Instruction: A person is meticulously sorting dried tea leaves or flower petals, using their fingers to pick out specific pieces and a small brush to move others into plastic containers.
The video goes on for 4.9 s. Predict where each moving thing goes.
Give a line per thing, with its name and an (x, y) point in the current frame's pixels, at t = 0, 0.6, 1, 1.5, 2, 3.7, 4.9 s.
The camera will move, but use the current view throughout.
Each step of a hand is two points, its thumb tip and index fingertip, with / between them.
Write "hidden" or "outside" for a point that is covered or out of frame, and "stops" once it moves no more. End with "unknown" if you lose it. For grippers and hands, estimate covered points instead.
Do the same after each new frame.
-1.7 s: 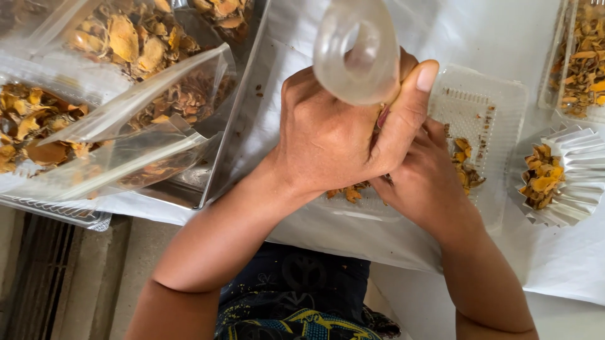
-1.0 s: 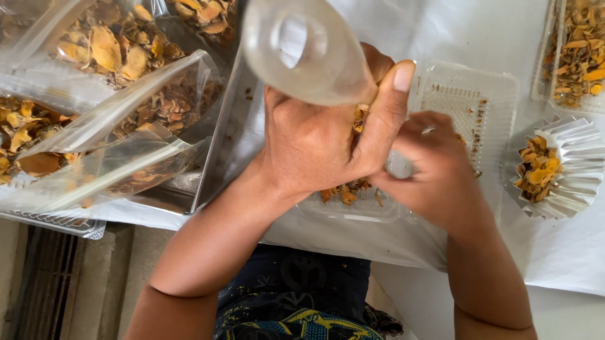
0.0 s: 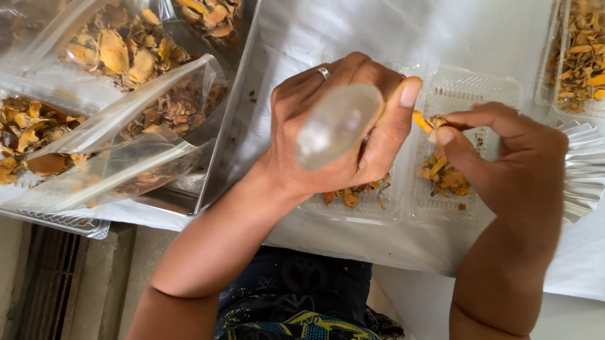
clear-handled brush with red bristles: (352, 118) (446, 163) (408, 127) (357, 143) (349, 178) (346, 133) (337, 108)
open clear clamshell container of dried slices: (577, 57) (577, 57) (577, 57) (577, 57) (577, 57) (577, 57) outside
left hand: (406, 82)/(391, 103) (431, 84)/(410, 94) (391, 67)/(376, 75) (404, 73)/(386, 78) (409, 112)/(392, 117) (396, 88)/(379, 108) (393, 83)/(349, 122)
right hand: (439, 132)/(447, 120) (440, 133)/(444, 132) (382, 141)/(378, 131) (386, 133)/(392, 118) (425, 114)/(429, 97) outside outside

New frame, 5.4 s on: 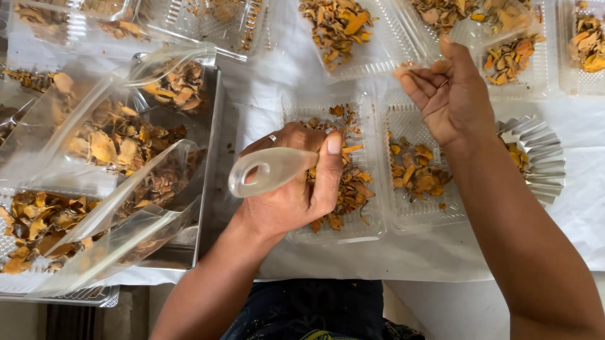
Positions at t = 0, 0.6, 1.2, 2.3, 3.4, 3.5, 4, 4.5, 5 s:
clear-handled brush with red bristles: (285, 167) (280, 174) (273, 192) (269, 219) (260, 196) (263, 201) (251, 216) (236, 219) (284, 161)
open clear clamshell container of dried slices: (402, 28) (375, 47) stops
left hand: (336, 141)/(318, 158) (335, 143)/(320, 163) (309, 122)/(304, 131) (319, 175)/(315, 168) (313, 140)/(315, 151) (313, 143)/(316, 151) (309, 151)/(307, 161) (311, 157)/(310, 168) (319, 136)/(308, 162)
right hand: (444, 46)/(436, 70) (411, 79)/(380, 93) (314, 218)/(316, 154) (376, 141)/(370, 128) (363, 195)/(370, 166) (351, 209)/(358, 171) (349, 173)/(349, 163) (368, 144)/(371, 144) (400, 148)/(417, 148)

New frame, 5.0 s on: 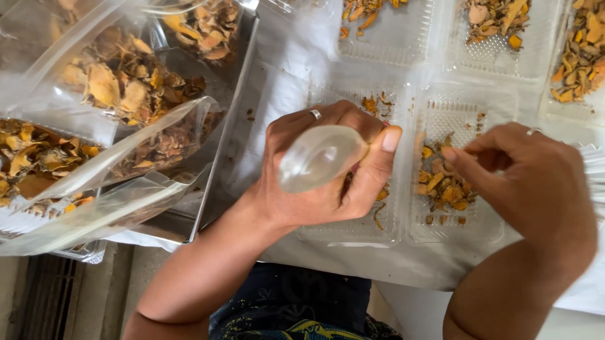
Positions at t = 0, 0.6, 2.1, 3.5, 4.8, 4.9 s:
clear-handled brush with red bristles: (336, 151) (286, 219) (341, 127) (354, 107) (312, 197) (313, 198)
left hand: (391, 131)/(363, 158) (383, 155)/(369, 164) (381, 128)/(348, 162) (378, 124)/(362, 135) (380, 139)/(367, 144) (375, 137)/(365, 148)
right hand: (447, 155)/(466, 159) (403, 151)/(406, 144) (375, 183)/(372, 168) (371, 179)/(378, 158) (408, 153)/(422, 148) (385, 155)/(395, 143)

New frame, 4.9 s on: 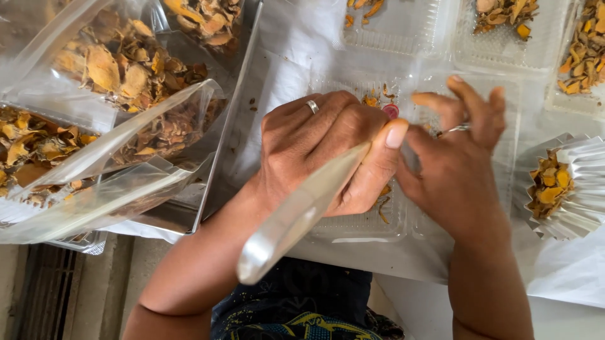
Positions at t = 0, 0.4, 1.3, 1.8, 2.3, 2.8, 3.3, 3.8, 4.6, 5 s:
clear-handled brush with red bristles: (323, 186) (340, 188) (310, 213) (314, 198) (320, 197) (269, 186) (266, 200) (295, 236) (329, 156) (336, 167)
pinch of dried orange slices: hidden hidden hidden hidden hidden (404, 155) (445, 127) (428, 126) hidden hidden
left hand: (390, 122)/(377, 135) (396, 129)/(377, 138) (398, 140)/(406, 136) (391, 128)/(396, 131) (396, 126)/(386, 133) (383, 134)/(360, 165) (389, 149)/(366, 165) (392, 172)/(388, 176) (388, 127)/(390, 143) (405, 132)/(374, 150)
right hand: (391, 147)/(401, 135) (390, 154)/(393, 139) (411, 160)/(414, 151) (403, 177)/(414, 158) (368, 189)/(369, 161) (406, 167)/(405, 155) (451, 138)/(445, 124) (434, 142)/(426, 129) (417, 181)/(442, 154) (376, 187)/(388, 177)

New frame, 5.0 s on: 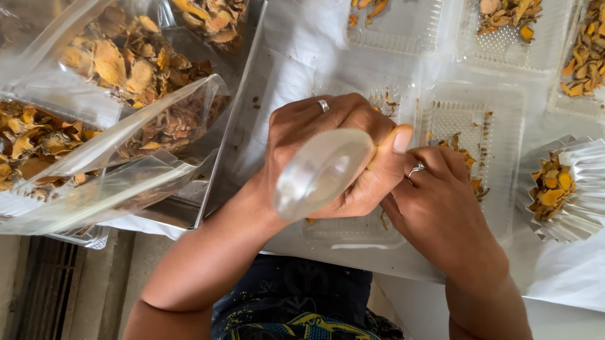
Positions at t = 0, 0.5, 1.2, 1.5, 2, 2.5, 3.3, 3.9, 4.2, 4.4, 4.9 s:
clear-handled brush with red bristles: (336, 165) (383, 162) (441, 141) (403, 130) (293, 229) (395, 167) (390, 151) (398, 140) (401, 138) (392, 133) (328, 125)
left hand: (405, 131)/(374, 149) (384, 138)/(379, 137) (394, 130)/(385, 125) (409, 136)/(385, 130) (393, 183)/(373, 180) (390, 148)/(387, 149) (392, 145)/(376, 143) (396, 145)/(371, 144) (394, 141)/(368, 145) (399, 138)/(381, 135) (395, 140)/(359, 163)
right hand: (376, 187)/(388, 178) (388, 177)/(396, 167) (404, 163)/(398, 141) (413, 159)/(415, 148) (419, 151)/(422, 145) (454, 175)/(454, 161) (388, 212)/(395, 160) (366, 192)/(378, 157) (364, 192)/(369, 170) (370, 183)/(377, 161) (400, 166)/(399, 159)

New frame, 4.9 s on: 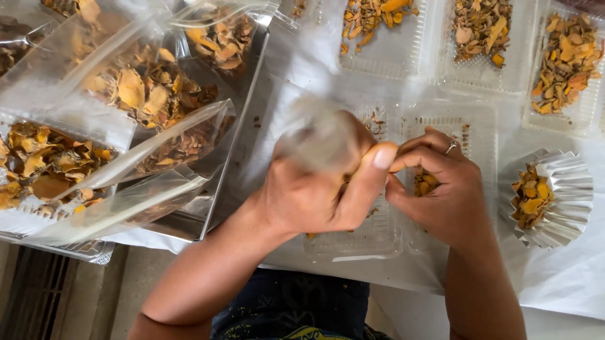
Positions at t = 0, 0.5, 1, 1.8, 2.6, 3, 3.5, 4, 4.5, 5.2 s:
clear-handled brush with red bristles: (326, 140) (316, 129) (256, 178) (272, 176) (310, 198) (301, 202) (288, 197) (304, 240) (286, 196) (269, 176)
pinch of dried orange slices: hidden hidden hidden hidden (400, 163) (398, 162) (397, 159) (417, 155) (410, 163) hidden
left hand: (385, 151)/(354, 172) (379, 132)/(344, 165) (348, 135)/(342, 151) (364, 131)/(364, 140) (383, 156)/(363, 175) (375, 155)/(361, 169) (376, 159)/(356, 169) (379, 193)/(364, 187) (366, 148)/(362, 153) (355, 126)/(348, 133)
right hand: (391, 177)/(390, 171) (429, 191)/(431, 181) (341, 209)/(351, 140) (364, 171)/(374, 156) (404, 156)/(402, 144) (405, 160)/(400, 148) (405, 160)/(402, 147) (431, 149)/(420, 156) (419, 161)/(414, 156) (351, 193)/(362, 154)

